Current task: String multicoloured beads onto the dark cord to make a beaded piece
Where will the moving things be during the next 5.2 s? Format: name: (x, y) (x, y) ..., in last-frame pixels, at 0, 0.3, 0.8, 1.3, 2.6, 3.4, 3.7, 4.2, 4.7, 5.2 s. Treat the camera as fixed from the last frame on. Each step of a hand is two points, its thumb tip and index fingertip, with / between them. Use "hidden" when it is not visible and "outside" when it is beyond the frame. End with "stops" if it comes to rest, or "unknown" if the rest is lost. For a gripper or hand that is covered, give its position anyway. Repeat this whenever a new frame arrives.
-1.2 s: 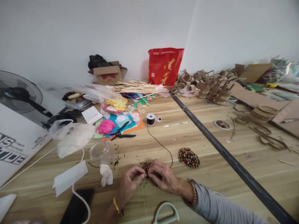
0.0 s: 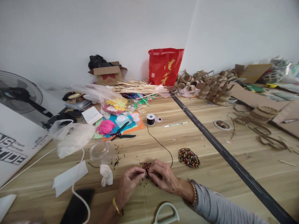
dark cord strung with multicoloured beads: (147, 175) (147, 175) (147, 175) (147, 175) (150, 175) (149, 176) (151, 176) (157, 179) stops
left hand: (145, 174)/(145, 173) (145, 175)/(145, 174) (146, 175)/(146, 175) (147, 175)/(146, 175) (145, 174)/(144, 178) (146, 174)/(145, 178) (146, 174)/(146, 177) (148, 179)/(151, 180) (148, 177)/(150, 180) (144, 171)/(145, 171)
right hand: (150, 174)/(151, 177) (150, 174)/(150, 177) (149, 174)/(149, 177) (149, 175)/(149, 178) (153, 173)/(154, 178) (147, 177)/(146, 178) (149, 172)/(149, 175) (152, 163)/(153, 166) (152, 162)/(154, 165) (150, 167)/(151, 170)

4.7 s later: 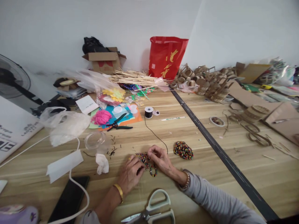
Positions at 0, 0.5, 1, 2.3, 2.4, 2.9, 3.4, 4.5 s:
dark cord strung with multicoloured beads: (152, 168) (150, 169) (148, 170) (145, 168) (145, 167) (145, 167) (145, 166) (144, 164)
left hand: (143, 166)/(145, 169) (139, 161)/(141, 161) (141, 162)/(141, 161) (141, 165)/(142, 164) (141, 165)/(142, 165) (141, 165)/(141, 167) stops
right hand: (148, 153)/(150, 155) (146, 157)/(147, 160) (145, 162)/(145, 165) (145, 164)/(145, 168) (145, 164)/(145, 168) (144, 165)/(144, 167) (144, 164)/(144, 167) (144, 162)/(141, 163)

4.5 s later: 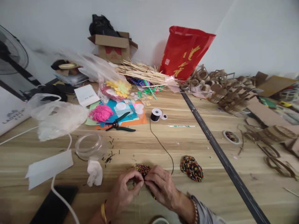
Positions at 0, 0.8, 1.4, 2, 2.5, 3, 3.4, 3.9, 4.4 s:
dark cord strung with multicoloured beads: (146, 184) (146, 184) (146, 185) (147, 187) (148, 188) (148, 187) (149, 189) stops
right hand: (146, 182)/(143, 182) (147, 182)/(144, 185) (146, 183)/(144, 184) (147, 185)/(145, 187) (148, 185)/(146, 187) (151, 183)/(149, 187) (151, 182)/(150, 186) (151, 182)/(149, 186) (151, 185)/(148, 189)

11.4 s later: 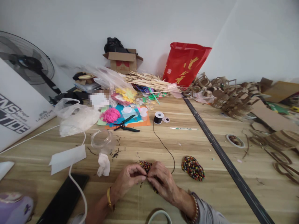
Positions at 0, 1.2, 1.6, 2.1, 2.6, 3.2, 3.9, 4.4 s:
dark cord strung with multicoloured beads: (149, 180) (150, 178) (152, 182) (150, 181) (150, 181) (153, 183) stops
left hand: (147, 179)/(145, 176) (146, 175)/(144, 178) (145, 175)/(144, 177) (146, 176)/(145, 179) (146, 176)/(145, 179) (144, 181)/(139, 184) (144, 176)/(142, 178) (142, 176)/(138, 181)
right hand: (149, 179)/(147, 180) (154, 182)/(155, 186) (153, 178)/(149, 176) (149, 177)/(147, 179) (148, 178)/(146, 180) (151, 174)/(150, 178) (152, 172)/(151, 176) (152, 171)/(152, 175)

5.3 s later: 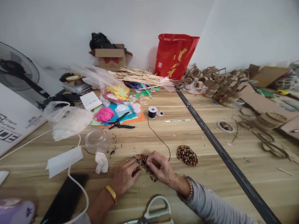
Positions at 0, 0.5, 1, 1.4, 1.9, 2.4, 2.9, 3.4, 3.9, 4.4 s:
dark cord strung with multicoloured beads: (151, 174) (153, 172) (153, 173) (149, 173) (146, 170) stops
right hand: (148, 162)/(148, 166) (150, 154)/(152, 157) (149, 157)/(151, 160) (147, 165)/(147, 169) (146, 167)/(146, 171) stops

